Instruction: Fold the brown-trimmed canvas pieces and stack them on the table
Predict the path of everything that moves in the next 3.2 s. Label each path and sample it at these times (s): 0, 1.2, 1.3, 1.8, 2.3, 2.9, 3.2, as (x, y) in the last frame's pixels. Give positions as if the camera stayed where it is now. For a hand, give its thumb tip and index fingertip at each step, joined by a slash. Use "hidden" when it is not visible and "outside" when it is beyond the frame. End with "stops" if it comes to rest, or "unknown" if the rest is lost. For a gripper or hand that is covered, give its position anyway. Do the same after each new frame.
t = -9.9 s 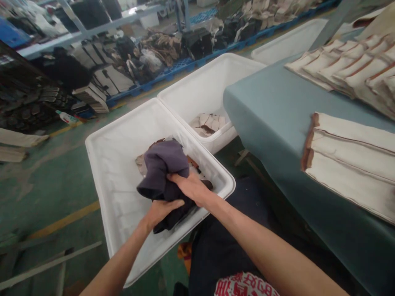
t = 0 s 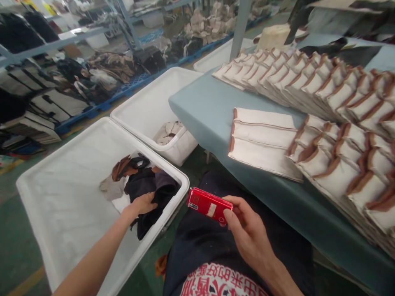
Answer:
red flip phone: (210, 206) (273, 235) (272, 223) (263, 220) (260, 226) (280, 241) (279, 246)
right hand: (227, 210)/(221, 206) (280, 255)/(293, 235) (272, 240)/(287, 230) (253, 230)/(265, 231) (256, 232)/(264, 232) (300, 175)/(288, 203) (297, 177)/(280, 203)

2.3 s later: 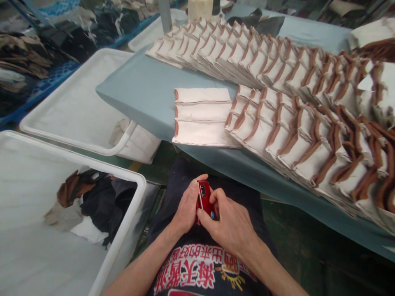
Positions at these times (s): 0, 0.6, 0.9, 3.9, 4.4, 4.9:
red flip phone: (206, 201) (208, 213) (209, 218) (111, 210) stops
left hand: (195, 181)/(206, 177) (193, 199)/(223, 234) (194, 205)/(224, 236) unknown
right hand: (205, 208)/(212, 205) (215, 147)/(216, 175) (213, 149)/(211, 177) unknown

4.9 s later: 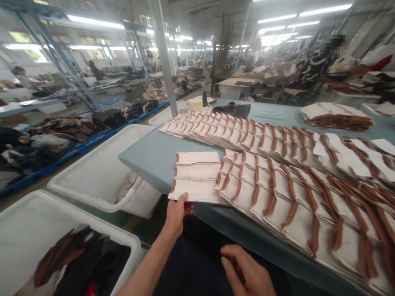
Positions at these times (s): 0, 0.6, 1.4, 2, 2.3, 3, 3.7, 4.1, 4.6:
brown-trimmed canvas piece: (197, 177) (171, 247) (217, 265) (216, 278) (220, 280) (218, 275) (218, 282) (214, 277) (213, 272)
left hand: (187, 189)/(186, 192) (196, 262)/(198, 268) (219, 272)/(213, 270) (216, 289)/outside (222, 290)/outside (217, 280)/(215, 294) (216, 291)/outside (217, 273)/outside (213, 261)/(216, 280)
right hand: (222, 258)/(218, 256) (200, 280)/(196, 249) (242, 287)/(235, 278) (216, 287)/outside (226, 282)/(231, 295) (220, 274)/(228, 291) (221, 282)/outside (219, 278)/(227, 293) (209, 271)/(219, 277)

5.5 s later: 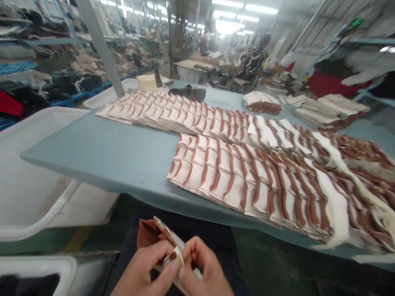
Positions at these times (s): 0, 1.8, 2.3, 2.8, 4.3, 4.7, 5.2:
brown-trimmed canvas piece: (170, 251) hidden (199, 255) (177, 289) outside outside (185, 292)
white strip: (252, 126) (260, 109) (235, 163) (194, 250) (180, 277) (184, 284) (183, 264)
right hand: (173, 261)/(185, 264) (255, 109)/(255, 116) unknown

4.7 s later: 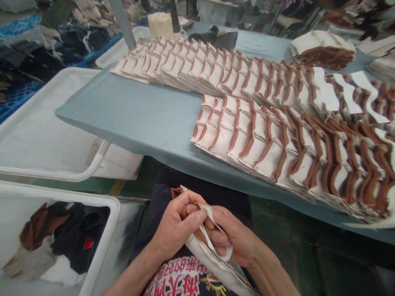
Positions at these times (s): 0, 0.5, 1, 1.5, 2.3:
brown-trimmed canvas piece: (210, 245) (213, 240) (197, 233) (207, 224) (190, 228)
white strip: (213, 234) (209, 218) (199, 218) (261, 270) (203, 214)
left hand: (209, 213)/(203, 213) (205, 203)/(200, 214) (174, 230)/(172, 246) (196, 215)/(205, 225) (192, 214)/(205, 222)
right hand: (205, 206)/(208, 228) (205, 204)/(209, 217) (199, 210)/(200, 224) (236, 235)/(238, 260) (201, 216)/(208, 226)

